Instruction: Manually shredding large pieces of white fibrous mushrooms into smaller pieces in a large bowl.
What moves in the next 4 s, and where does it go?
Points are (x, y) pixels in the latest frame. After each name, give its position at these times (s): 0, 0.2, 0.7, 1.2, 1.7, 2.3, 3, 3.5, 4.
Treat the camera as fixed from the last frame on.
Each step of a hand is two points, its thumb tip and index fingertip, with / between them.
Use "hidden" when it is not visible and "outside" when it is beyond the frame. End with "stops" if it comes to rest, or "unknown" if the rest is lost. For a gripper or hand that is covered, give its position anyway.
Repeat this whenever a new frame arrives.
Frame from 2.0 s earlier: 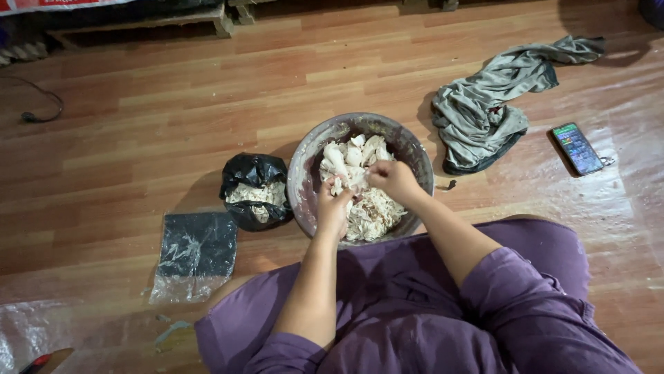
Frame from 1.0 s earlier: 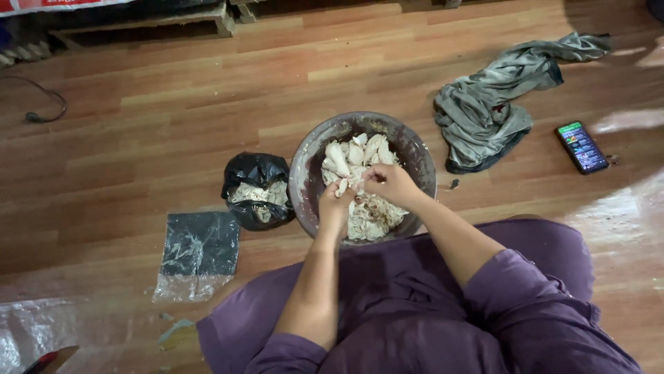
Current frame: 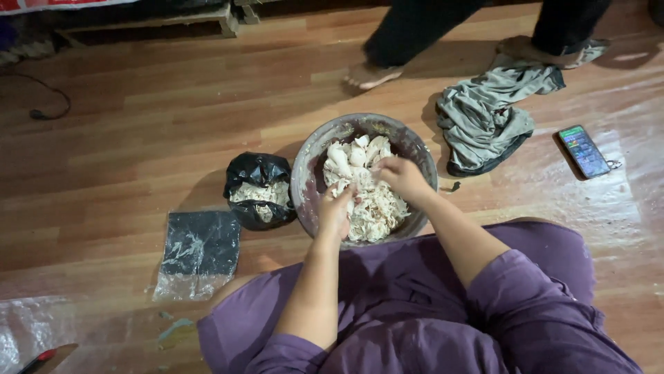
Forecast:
left hand: (351, 187)/(343, 183) (351, 189)/(343, 185) (355, 186)/(344, 180) (344, 180)/(342, 183) (334, 182)/(336, 180) (358, 183)/(351, 176) (353, 184)/(357, 178) (347, 186)/(341, 178) (355, 182)/(346, 170)
right hand: (377, 177)/(372, 174) (370, 183)/(370, 176) (381, 173)/(378, 171) (370, 183)/(371, 172) (359, 198)/(360, 180) (366, 193)/(368, 177) (361, 186)/(366, 174) (368, 178)/(369, 179) (365, 185)/(364, 173)

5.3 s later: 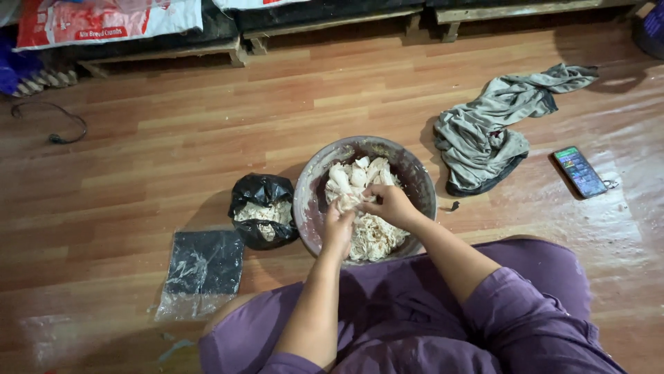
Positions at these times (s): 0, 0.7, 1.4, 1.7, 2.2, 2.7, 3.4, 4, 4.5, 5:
left hand: (359, 212)/(349, 198) (349, 211)/(342, 198) (354, 210)/(348, 197) (347, 204)/(344, 201) (353, 210)/(346, 200) (348, 205)/(347, 199) (351, 202)/(345, 199) (351, 204)/(347, 204) stops

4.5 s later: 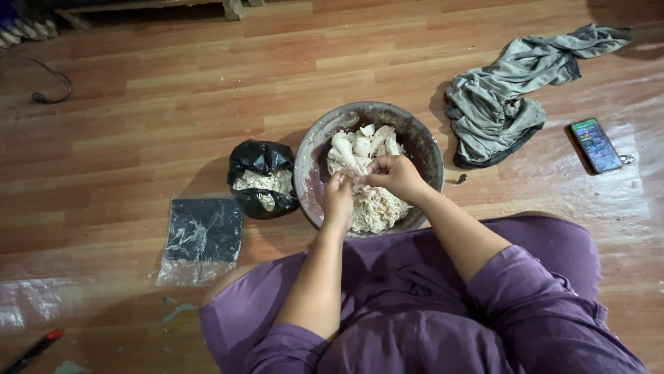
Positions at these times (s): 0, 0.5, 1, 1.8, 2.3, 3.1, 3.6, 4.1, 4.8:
white fibrous mushroom piece: (354, 180) (354, 180) (352, 173) (337, 168) (365, 156) (345, 162) (353, 162) (358, 165) (357, 172)
left hand: (349, 175)/(350, 171) (349, 176)/(353, 179) (356, 177)/(350, 172) (348, 172)/(340, 165) (366, 158)/(364, 155) (337, 158)/(341, 149) (356, 161)/(352, 159) (357, 162)/(354, 159) (354, 168)/(352, 171)
right hand: (367, 183)/(368, 177) (367, 183)/(365, 175) (370, 170)/(367, 166) (371, 159)/(368, 164) (382, 152)/(377, 156) (355, 170)/(358, 159) (372, 162)/(370, 161) (373, 158)/(372, 157) (376, 159)/(371, 163)

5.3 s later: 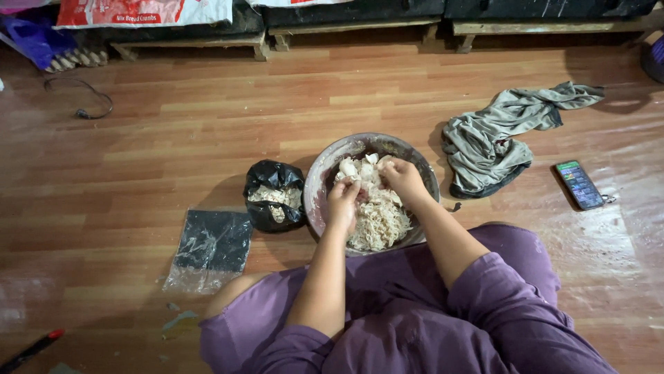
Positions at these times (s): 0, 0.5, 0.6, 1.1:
right hand: (382, 171)/(377, 172) (372, 181)/(372, 185) (372, 181)/(373, 180) (375, 174)/(372, 174)

